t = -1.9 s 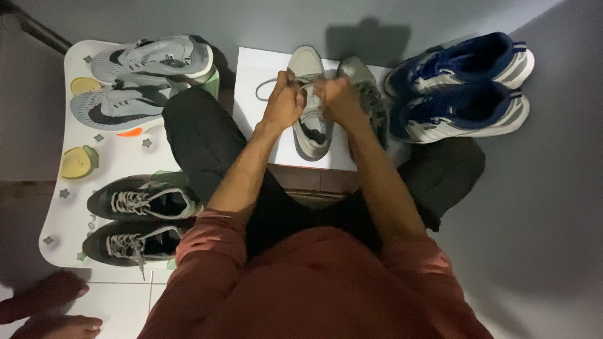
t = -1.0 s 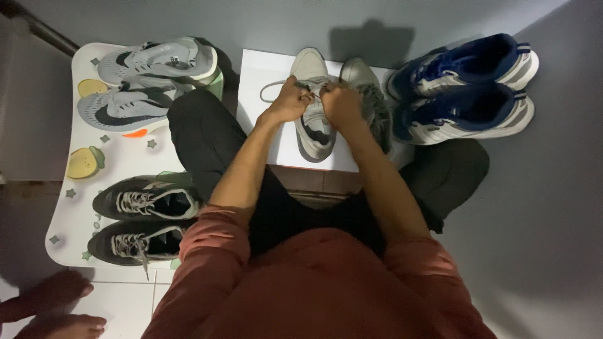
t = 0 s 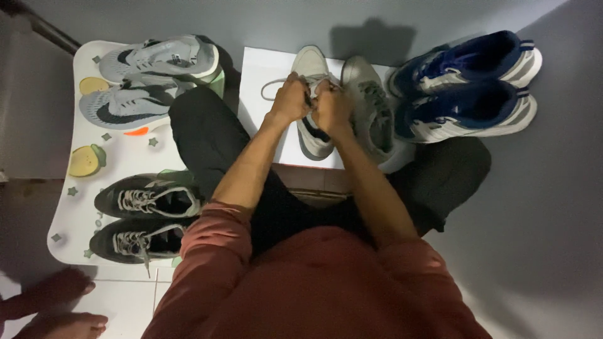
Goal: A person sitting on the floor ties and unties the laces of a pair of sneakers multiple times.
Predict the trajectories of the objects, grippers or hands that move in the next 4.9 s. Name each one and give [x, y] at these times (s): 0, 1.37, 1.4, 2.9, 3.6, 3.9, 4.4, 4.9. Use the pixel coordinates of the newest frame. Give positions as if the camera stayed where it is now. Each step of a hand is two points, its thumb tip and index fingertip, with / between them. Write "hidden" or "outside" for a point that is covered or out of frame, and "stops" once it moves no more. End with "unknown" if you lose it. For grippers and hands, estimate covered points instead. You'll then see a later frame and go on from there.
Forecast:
left hand: [310, 104]/[307, 91] [301, 96]/[304, 83] [302, 95]/[304, 83] [312, 90]/[327, 76] [324, 87]/[319, 83] [309, 73]/[310, 83] [315, 81]/[312, 87] [327, 80]/[328, 85]
right hand: [317, 104]/[321, 93] [313, 98]/[316, 99] [316, 95]/[320, 99] [314, 91]/[321, 95] [323, 79]/[320, 79] [319, 94]/[322, 93] [317, 106]/[322, 103] [326, 99]/[334, 87]

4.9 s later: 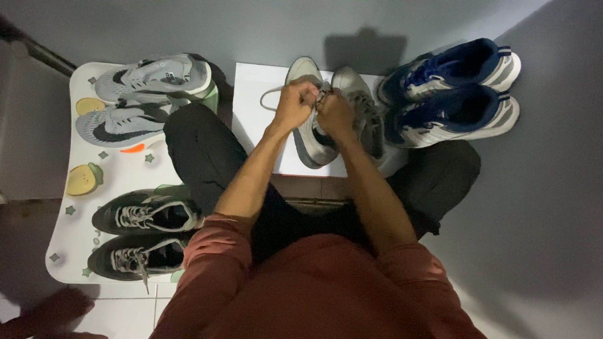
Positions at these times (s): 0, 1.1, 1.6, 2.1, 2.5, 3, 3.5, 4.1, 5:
left hand: [317, 92]/[318, 96] [305, 107]/[304, 112] [304, 108]/[303, 111] [305, 107]/[302, 109] [303, 109]/[304, 107] [301, 106]/[305, 108] [306, 106]/[308, 108] [304, 103]/[304, 99] [289, 111]/[288, 112]
right hand: [318, 109]/[325, 97] [320, 103]/[319, 110] [321, 104]/[323, 108] [319, 102]/[319, 107] [318, 102]/[314, 99] [322, 105]/[314, 105] [313, 98]/[315, 105] [317, 98]/[319, 98] [312, 103]/[324, 108]

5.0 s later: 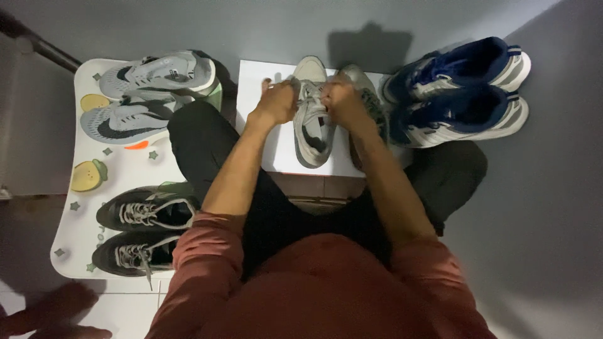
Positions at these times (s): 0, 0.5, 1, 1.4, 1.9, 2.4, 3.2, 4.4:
left hand: [293, 107]/[293, 108] [306, 101]/[300, 105] [295, 101]/[290, 110] [284, 98]/[284, 103] [309, 101]/[308, 94] [306, 96]/[310, 98] [298, 106]/[301, 103] [290, 104]/[290, 110]
right hand: [317, 99]/[329, 104] [323, 97]/[329, 105] [337, 92]/[338, 102] [344, 93]/[341, 100] [329, 93]/[333, 102] [328, 101]/[332, 107] [335, 96]/[339, 111] [348, 95]/[341, 95]

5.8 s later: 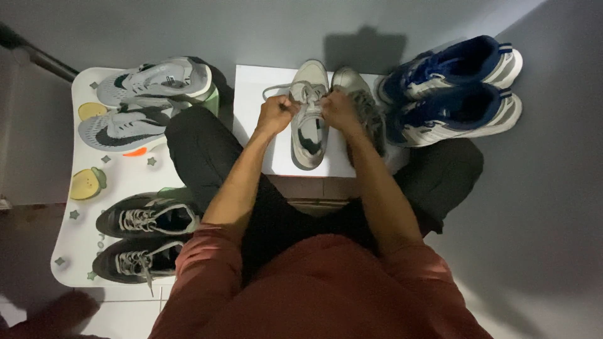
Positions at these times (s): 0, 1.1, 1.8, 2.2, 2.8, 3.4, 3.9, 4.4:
left hand: [293, 108]/[293, 111] [288, 107]/[284, 107] [283, 105]/[278, 106] [277, 106]/[274, 107] [305, 104]/[299, 108] [290, 104]/[290, 105] [286, 103]/[285, 106] [283, 101]/[280, 106]
right hand: [319, 101]/[329, 112] [339, 101]/[334, 98] [346, 94]/[337, 100] [352, 94]/[342, 98] [321, 98]/[335, 108] [328, 98]/[323, 106] [335, 95]/[328, 100] [337, 94]/[333, 97]

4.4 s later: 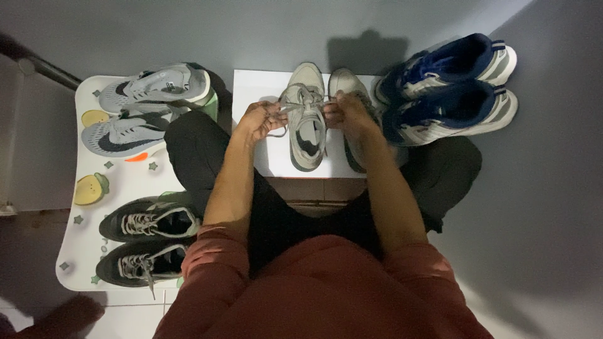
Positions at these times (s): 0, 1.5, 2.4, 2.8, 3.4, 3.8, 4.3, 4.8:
left hand: [280, 103]/[277, 108] [288, 102]/[287, 106] [283, 105]/[289, 109] [281, 105]/[286, 108] [273, 103]/[277, 106] stops
right hand: [334, 95]/[330, 98] [324, 100]/[326, 101] [327, 100]/[332, 111] [329, 103]/[336, 107] [338, 101]/[333, 103] [344, 96]/[335, 101] [350, 93]/[348, 97] [331, 94]/[331, 89]

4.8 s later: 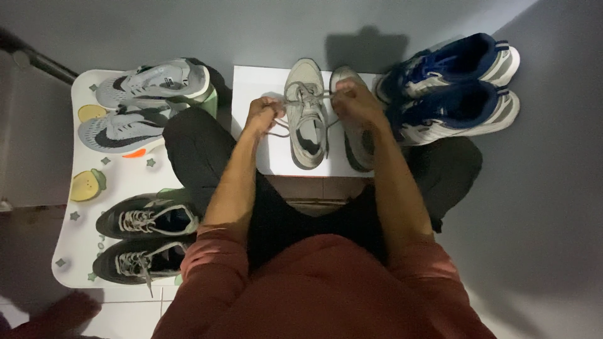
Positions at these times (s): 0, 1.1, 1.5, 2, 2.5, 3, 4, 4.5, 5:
left hand: [277, 104]/[278, 106] [296, 104]/[294, 107] [295, 107]/[293, 109] [279, 104]/[282, 105] [271, 99]/[276, 106] [267, 98]/[273, 105] [266, 98]/[272, 106] [266, 95]/[273, 103] [268, 99]/[276, 106]
right hand: [333, 93]/[333, 88] [314, 98]/[327, 105] [320, 99]/[326, 110] [338, 93]/[331, 99] [345, 96]/[348, 100] [350, 94]/[347, 96] [349, 94]/[350, 82] [320, 96]/[323, 101] [330, 94]/[327, 100]

